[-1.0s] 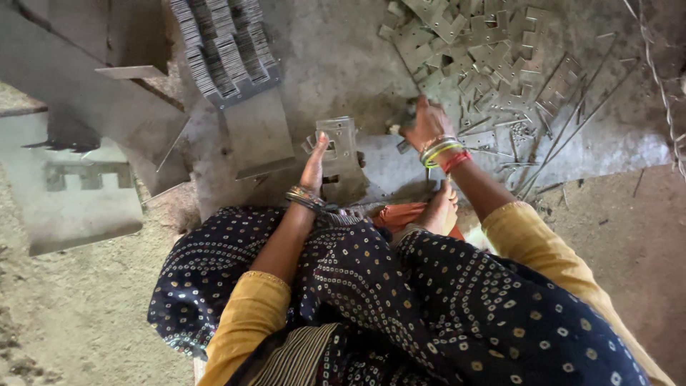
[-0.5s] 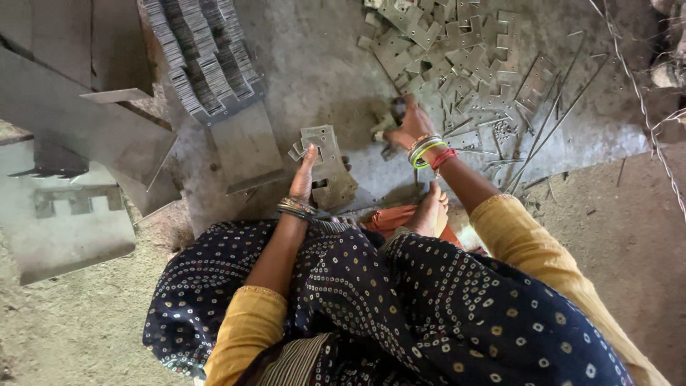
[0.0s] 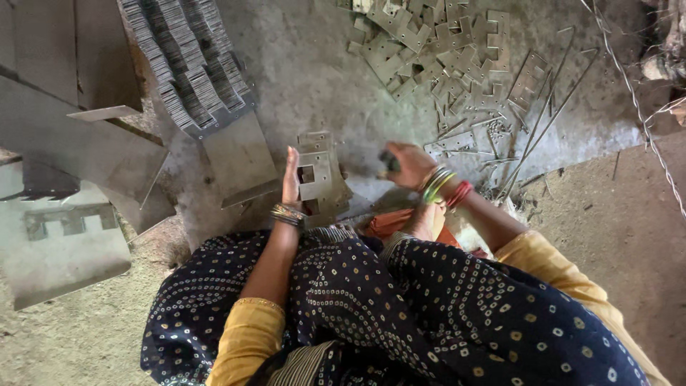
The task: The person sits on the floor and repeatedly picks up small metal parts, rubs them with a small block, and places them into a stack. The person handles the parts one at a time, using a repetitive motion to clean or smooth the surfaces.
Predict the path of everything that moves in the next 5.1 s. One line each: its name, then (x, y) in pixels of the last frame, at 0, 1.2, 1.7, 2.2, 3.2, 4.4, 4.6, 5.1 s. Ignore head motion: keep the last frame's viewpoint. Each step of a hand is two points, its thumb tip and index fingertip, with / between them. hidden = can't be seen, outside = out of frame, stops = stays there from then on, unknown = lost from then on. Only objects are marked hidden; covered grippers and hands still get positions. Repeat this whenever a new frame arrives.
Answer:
E-shaped metal plate: hidden hidden hidden hidden hidden (377, 94) (330, 140) hidden
left hand: (291, 152)/(303, 146) (307, 154)/(326, 155) (298, 147)/(325, 152) (304, 151)/(328, 154) (295, 153)/(314, 151) (304, 157)/(317, 156) (294, 152)/(314, 151) (302, 168)/(314, 165)
right hand: (385, 176)/(386, 154) (379, 112)/(368, 97) (435, 103)/(432, 76) (429, 102)/(428, 87) (374, 107)/(387, 89) (390, 104)/(387, 97) (366, 137)/(358, 123) (393, 81)/(388, 60)

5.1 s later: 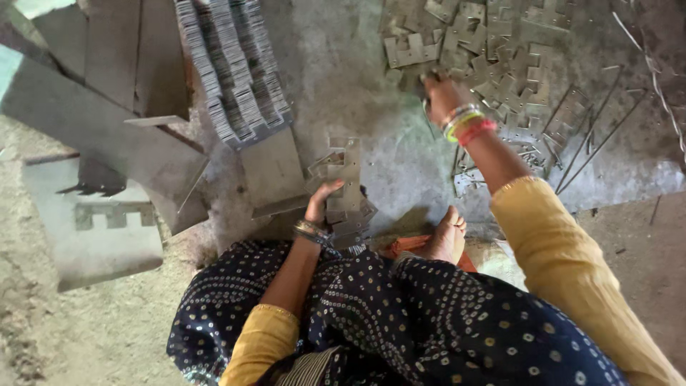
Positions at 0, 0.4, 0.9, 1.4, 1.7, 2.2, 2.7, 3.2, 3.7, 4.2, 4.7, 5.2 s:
bunch of E-shaped metal plates: (343, 184) (349, 179) (361, 161) (399, 175) (374, 179) (376, 173) (375, 174) (336, 172) (251, 173) (266, 145) stops
E-shaped metal plate: (418, 81) (412, 132) hidden hidden hidden hidden hidden hidden hidden hidden hidden hidden
E-shaped metal plate: hidden hidden (433, 128) (433, 128) (433, 128) (433, 128) (433, 128) (433, 128) (433, 128) (433, 128) (421, 121) (411, 139)
left hand: (334, 182)/(345, 180) (344, 176)/(358, 177) (367, 179)/(358, 170) (373, 199)/(376, 167) (367, 143)/(344, 143) (314, 151)/(331, 140) (371, 187)/(351, 141) (320, 175)/(331, 124) (238, 185)/(219, 133) (266, 173)/(211, 137) (303, 169)/(293, 170) (326, 171)/(322, 164)
right hand: (429, 103)/(426, 83) (419, 129)/(422, 120) (385, 169)/(405, 122) (386, 191)/(393, 150) (386, 188)/(390, 150) (382, 179)/(397, 132) (389, 178)/(387, 134) (361, 170)/(356, 140) (293, 175)/(263, 140) (323, 160)/(333, 101) (421, 137)/(432, 120) (408, 151)/(405, 134)

